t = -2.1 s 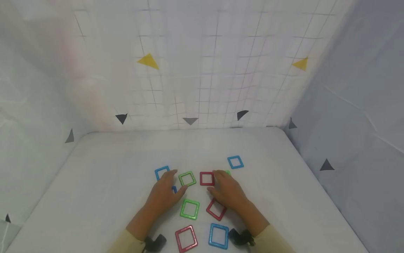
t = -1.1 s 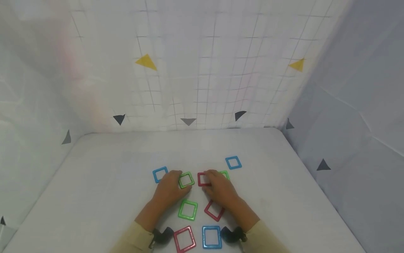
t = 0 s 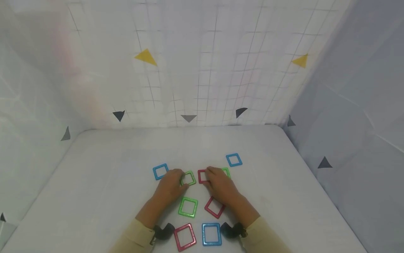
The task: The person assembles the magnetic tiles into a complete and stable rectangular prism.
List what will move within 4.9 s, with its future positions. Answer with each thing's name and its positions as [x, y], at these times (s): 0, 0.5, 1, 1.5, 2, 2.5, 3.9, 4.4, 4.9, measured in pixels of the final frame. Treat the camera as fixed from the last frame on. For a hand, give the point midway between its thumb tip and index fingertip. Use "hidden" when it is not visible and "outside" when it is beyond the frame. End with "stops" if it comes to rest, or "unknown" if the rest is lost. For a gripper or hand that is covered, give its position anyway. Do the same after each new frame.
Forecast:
left hand: [191, 180] [192, 180] [192, 181] [193, 182] [192, 181] [194, 185] [199, 212] [198, 213] [198, 203]

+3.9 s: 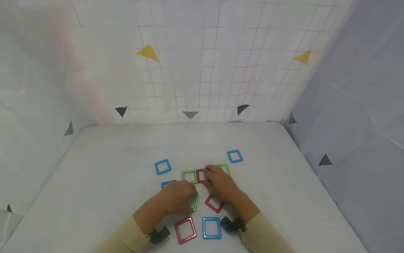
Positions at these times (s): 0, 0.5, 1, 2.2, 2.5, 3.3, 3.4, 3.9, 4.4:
green square magnetic tile: [193, 202] [193, 203] [190, 196] [185, 186] [185, 184] [184, 179] stops
left hand: [200, 207] [199, 208] [199, 198] [192, 187] [191, 185] [189, 180] [189, 179] stops

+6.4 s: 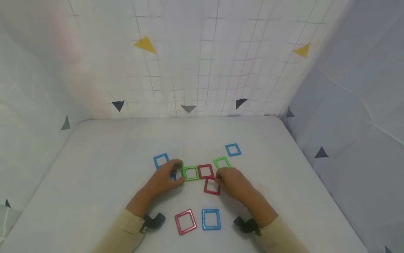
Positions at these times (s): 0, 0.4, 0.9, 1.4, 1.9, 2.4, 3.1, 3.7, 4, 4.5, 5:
red square magnetic tile: [213, 186] [214, 180] [211, 176] [206, 177] [199, 177] [194, 178] stops
right hand: [219, 182] [220, 178] [218, 175] [213, 176] [205, 176] [201, 177] [198, 177] [204, 175] [213, 185] [213, 209] [214, 211]

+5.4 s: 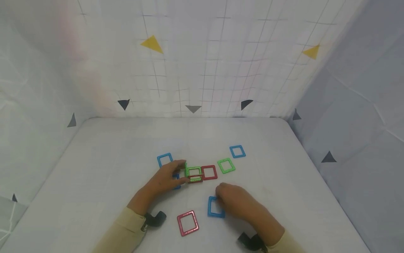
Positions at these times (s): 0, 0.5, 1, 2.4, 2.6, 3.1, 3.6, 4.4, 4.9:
blue square magnetic tile: [217, 207] [219, 195] [223, 184] [212, 179] [212, 179] [211, 180] [212, 179] [212, 179] [213, 182]
right hand: [221, 203] [225, 190] [230, 182] [219, 178] [219, 179] [218, 178] [228, 166] [236, 166] [235, 162]

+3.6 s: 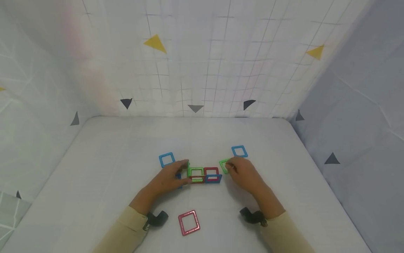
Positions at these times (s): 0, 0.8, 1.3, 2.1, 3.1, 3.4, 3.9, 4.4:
red square magnetic tile: [211, 174] [212, 174] [213, 177] [215, 183] [214, 185] stops
blue square magnetic tile: [213, 179] [214, 179] [214, 182] [213, 188] [212, 191] stops
green square magnetic tile: [227, 166] [228, 166] [228, 166] [223, 172] [216, 173] [212, 172] [207, 171] [204, 170]
right hand: [230, 167] [238, 166] [237, 163] [230, 171] [222, 172] [217, 171] [211, 170] [209, 169]

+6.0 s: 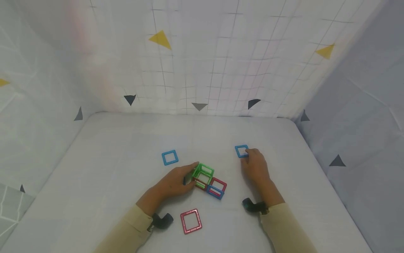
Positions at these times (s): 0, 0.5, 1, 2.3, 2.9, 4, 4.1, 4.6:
blue square magnetic tile: [242, 151] [242, 152] [245, 148] [248, 160] [241, 168] [233, 178] [233, 179] [228, 179]
right hand: [249, 154] [247, 154] [251, 154] [258, 164] [252, 171] [242, 181] [242, 181] [237, 182]

